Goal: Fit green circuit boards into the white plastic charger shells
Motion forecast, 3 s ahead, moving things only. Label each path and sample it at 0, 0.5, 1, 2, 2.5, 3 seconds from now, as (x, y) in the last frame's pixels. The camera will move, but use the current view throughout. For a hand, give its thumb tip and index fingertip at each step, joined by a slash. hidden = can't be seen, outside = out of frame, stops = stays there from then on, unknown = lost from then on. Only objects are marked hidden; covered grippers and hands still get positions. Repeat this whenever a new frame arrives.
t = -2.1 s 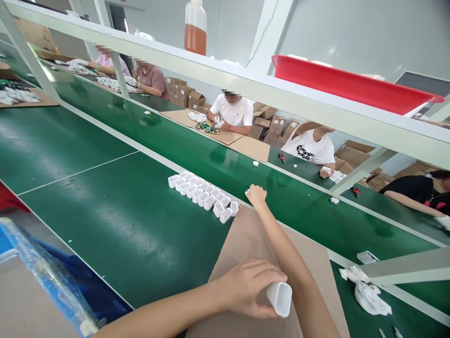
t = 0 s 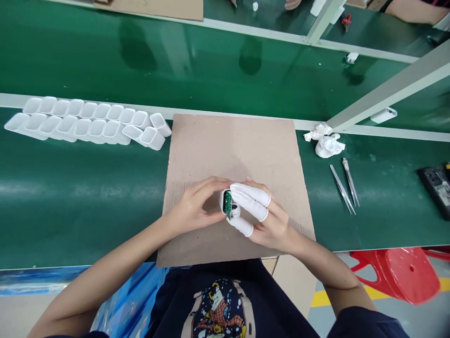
white plastic charger shell: (226, 202) (227, 203) (226, 197) (218, 210) (217, 207) (222, 206)
green circuit board: (229, 204) (229, 202) (227, 197) (230, 213) (228, 208) (230, 206)
left hand: (234, 209)/(238, 189) (235, 224)/(240, 188) (234, 215)/(240, 183) (230, 232)/(239, 201) (227, 230)/(238, 195) (225, 227)/(243, 192)
right hand: (233, 216)/(234, 195) (228, 237)/(228, 201) (226, 224)/(224, 197) (233, 220)/(232, 219) (236, 217)/(235, 210) (237, 212)/(238, 205)

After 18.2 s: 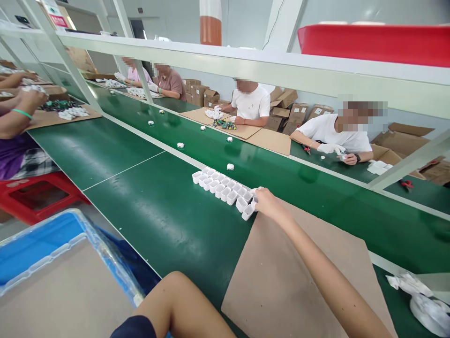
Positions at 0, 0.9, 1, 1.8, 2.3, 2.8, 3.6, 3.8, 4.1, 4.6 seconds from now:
white plastic charger shell: (248, 212) (254, 230) (266, 236) (304, 289) (307, 287) (315, 299) (305, 286) (319, 287) (325, 298) (326, 301)
green circuit board: (230, 167) (230, 167) (230, 167) (230, 167) (277, 191) (362, 279) (343, 299) (340, 305) (319, 323) (301, 319)
right hand: (254, 200)/(254, 199) (261, 230)/(262, 238) (277, 240)/(278, 250) (263, 181)/(268, 178) (273, 196)/(275, 189) (321, 270)/(312, 255) (344, 316)/(354, 289) (344, 320)/(353, 293) (329, 334)/(345, 310) (324, 330)/(332, 308)

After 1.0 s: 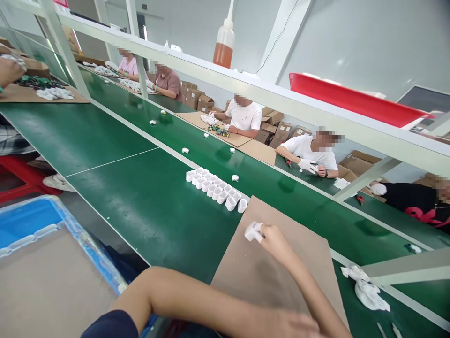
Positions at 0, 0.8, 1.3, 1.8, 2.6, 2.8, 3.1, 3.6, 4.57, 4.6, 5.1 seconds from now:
white plastic charger shell: (252, 232) (281, 272) (282, 269) (288, 278) (282, 267) (291, 267) (296, 273) (296, 275) (300, 269) (301, 268) (299, 263)
green circuit board: (235, 177) (235, 177) (267, 186) (312, 242) (308, 277) (305, 282) (290, 299) (276, 299) (274, 287) (275, 288) (283, 281)
left hand: outside/(323, 332) (292, 306)/(281, 273) (292, 291)/(286, 274) (284, 290)/(294, 273) (289, 292)/(287, 271) (283, 289)/(294, 260) (286, 292)/(296, 271) (284, 299)/(292, 273) (286, 292)/(292, 269) (288, 292)/(293, 269) (289, 288)/(296, 264)
right hand: (260, 236)/(261, 244) (251, 185)/(255, 184) (259, 199)/(261, 193) (294, 258)/(288, 249) (308, 288)/(316, 266) (308, 289)/(315, 268) (297, 301)/(308, 280) (293, 298)/(300, 280) (287, 306)/(297, 273) (289, 307)/(298, 274) (289, 294)/(291, 274)

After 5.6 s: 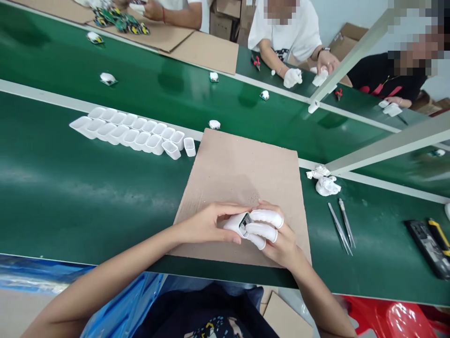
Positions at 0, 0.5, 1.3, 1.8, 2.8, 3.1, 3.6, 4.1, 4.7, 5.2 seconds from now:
white plastic charger shell: (237, 224) (231, 217) (277, 137) (277, 137) (277, 137) (277, 137) (277, 137) (277, 137) (277, 137) hidden
green circuit board: (245, 224) (245, 210) hidden hidden hidden hidden hidden hidden hidden hidden
white plastic charger shell: (189, 146) (189, 146) (196, 150) (226, 192) (241, 218) (242, 231) (242, 231) (242, 227) stops
green circuit board: (214, 125) (214, 125) (243, 130) (248, 186) (259, 218) (251, 229) (252, 223) (250, 223) (252, 220) (248, 215)
left hand: (246, 246)/(261, 211) (242, 217)/(245, 187) (195, 158)/(201, 158) (225, 200)/(229, 184) (242, 227)/(248, 210) (248, 242)/(255, 216) (248, 241)/(255, 216) (247, 235)/(254, 214) (246, 230)/(255, 211) (247, 234)/(255, 213)
right hand: (250, 235)/(244, 230) (241, 213)/(241, 198) (246, 138)/(245, 132) (260, 181)/(262, 181) (268, 227)/(274, 199) (251, 255)/(256, 234) (248, 252)/(253, 233) (243, 244)/(252, 227) (245, 240)/(254, 223) (249, 243)/(262, 223)

